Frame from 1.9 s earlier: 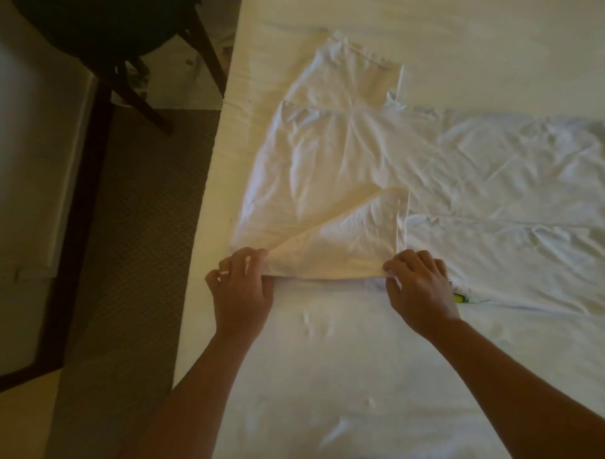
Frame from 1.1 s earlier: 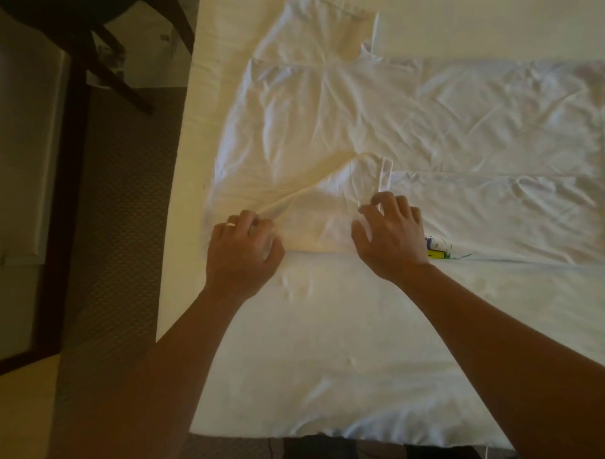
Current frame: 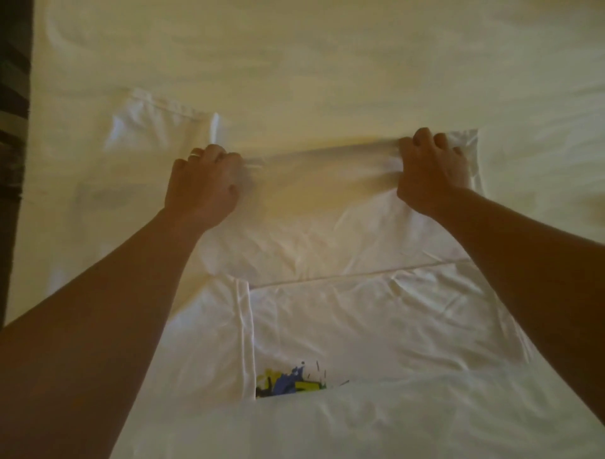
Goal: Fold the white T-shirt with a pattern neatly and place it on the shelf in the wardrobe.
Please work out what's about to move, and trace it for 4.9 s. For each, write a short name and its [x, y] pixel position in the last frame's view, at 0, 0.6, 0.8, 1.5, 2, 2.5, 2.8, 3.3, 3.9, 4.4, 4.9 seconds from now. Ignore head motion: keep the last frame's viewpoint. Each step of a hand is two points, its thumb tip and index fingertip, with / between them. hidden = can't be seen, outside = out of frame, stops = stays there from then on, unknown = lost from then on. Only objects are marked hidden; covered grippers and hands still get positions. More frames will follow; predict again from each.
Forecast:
white T-shirt with colorful print: [288, 260] [292, 274] [294, 287] [294, 304] [295, 302] [275, 313] [263, 311] [246, 310] [202, 335] [228, 340] [223, 339]
left hand: [228, 186]/[230, 162] [206, 207]/[207, 209] [211, 267]/[215, 262] [256, 303]/[239, 317] [336, 285]/[311, 241] [314, 300]/[299, 264] [201, 348]/[185, 316] [173, 356]/[147, 315] [46, 345]/[97, 348] [89, 393]/[82, 396] [50, 350]/[50, 361]
right hand: [414, 174]/[408, 149] [450, 194]/[446, 188] [474, 261]/[467, 251] [482, 284]/[486, 287] [413, 265]/[427, 226] [416, 265]/[431, 236] [278, 259]/[285, 241] [213, 218]/[234, 201] [74, 456]/[102, 424] [193, 365]/[194, 372] [184, 314]/[190, 316]

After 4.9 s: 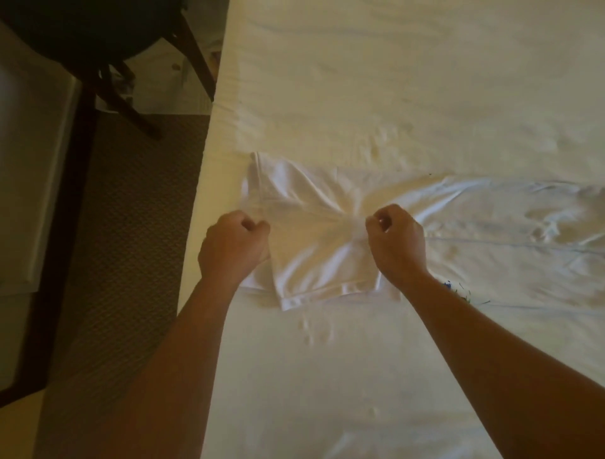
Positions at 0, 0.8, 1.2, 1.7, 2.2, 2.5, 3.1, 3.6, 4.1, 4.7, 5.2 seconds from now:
white T-shirt with colorful print: [416, 237] [389, 229] [392, 232] [403, 235] [408, 236] [413, 234] [410, 234] [412, 236] [433, 238] [449, 240] [462, 237]
left hand: [262, 224]/[258, 233] [261, 146]/[244, 144] [271, 156]/[262, 143] [288, 209]/[277, 172] [267, 211]/[272, 189] [291, 185]/[285, 184] [281, 156]/[273, 163] [316, 190]/[296, 162] [390, 247]/[379, 218] [594, 308]/[588, 286] outside
right hand: [375, 216]/[374, 220] [348, 160]/[346, 163] [339, 179]/[343, 168] [328, 241]/[340, 209] [300, 281]/[303, 285] [372, 218]/[368, 222] [394, 171]/[399, 165] [350, 211]/[363, 184] [434, 228]/[437, 211] outside outside

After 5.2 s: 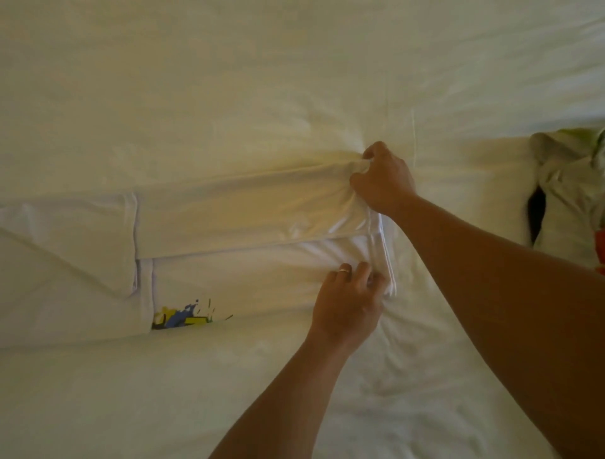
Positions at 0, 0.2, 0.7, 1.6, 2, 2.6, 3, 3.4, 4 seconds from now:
white T-shirt with colorful print: [180, 256] [172, 256] [109, 272] [27, 282] [16, 283] [82, 266] [76, 267] [74, 268] [91, 264]
left hand: [368, 292]/[373, 284] [365, 289]/[370, 284] [224, 311]/[230, 300] outside outside [31, 237]/[21, 209] [22, 243]/outside [29, 293]/[11, 261] [20, 223]/[17, 209]
right hand: [362, 176]/[366, 156] [359, 177]/[361, 169] [229, 175]/[227, 168] outside outside [84, 233]/[107, 204] [103, 242]/[126, 207] [112, 295]/[127, 255] [138, 211]/[137, 186]

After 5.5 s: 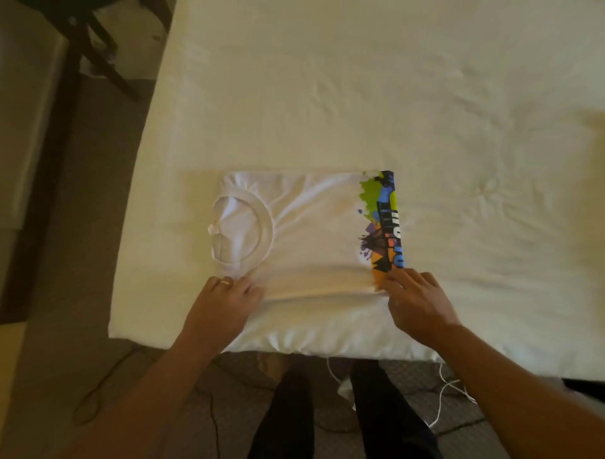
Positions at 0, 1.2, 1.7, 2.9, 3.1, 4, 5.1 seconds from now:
left hand: [243, 298]/[249, 295] [239, 216]/[210, 230] [253, 222]/[244, 222] unknown
right hand: [396, 303]/[385, 286] [394, 219]/[401, 215] [372, 221]/[378, 223] unknown

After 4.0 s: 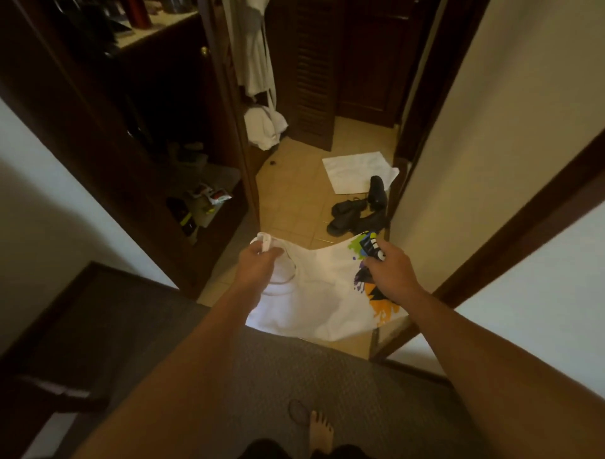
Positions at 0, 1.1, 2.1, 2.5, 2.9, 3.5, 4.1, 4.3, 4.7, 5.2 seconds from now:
white T-shirt with colorful print: [320, 292] [316, 155] [315, 75] [299, 58] [283, 42] [269, 18] [247, 48] [244, 69] [242, 94] [220, 93]
left hand: [280, 249]/[279, 245] [291, 135]/[288, 141] [296, 73]/[295, 78] [283, 63]/[281, 64] [265, 43]/[261, 54] [248, 27]/[242, 33] [225, 57]/[216, 65] [224, 77]/[218, 80] [221, 102]/[218, 102] [196, 102]/[190, 99]
right hand: [365, 261]/[366, 249] [352, 149]/[358, 138] [340, 79]/[341, 75] [321, 64]/[321, 61] [301, 49]/[298, 44] [275, 32]/[270, 30] [245, 54]/[239, 51] [240, 74]/[235, 72] [237, 94]/[232, 92] [213, 90]/[208, 88]

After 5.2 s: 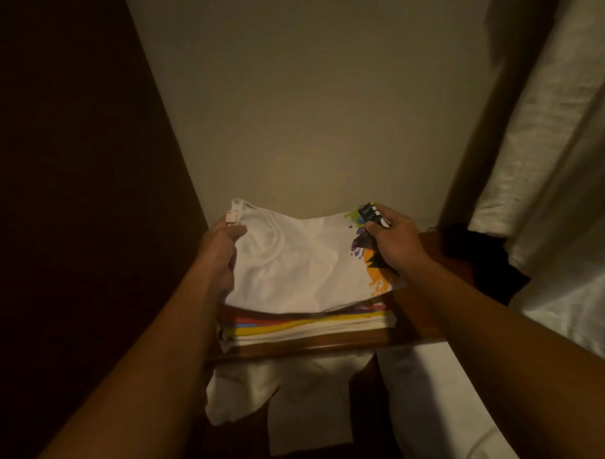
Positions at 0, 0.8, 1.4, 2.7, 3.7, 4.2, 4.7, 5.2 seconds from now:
white T-shirt with colorful print: [304, 263] [298, 277] [298, 276] [298, 276] [298, 276] [298, 276] hidden hidden
left hand: [246, 231]/[247, 215] [233, 290]/[218, 275] [281, 295]/[265, 274] [251, 267]/[239, 251] unknown
right hand: [367, 225]/[366, 212] [372, 261]/[372, 260] [334, 284]/[337, 258] [375, 241]/[377, 242] unknown

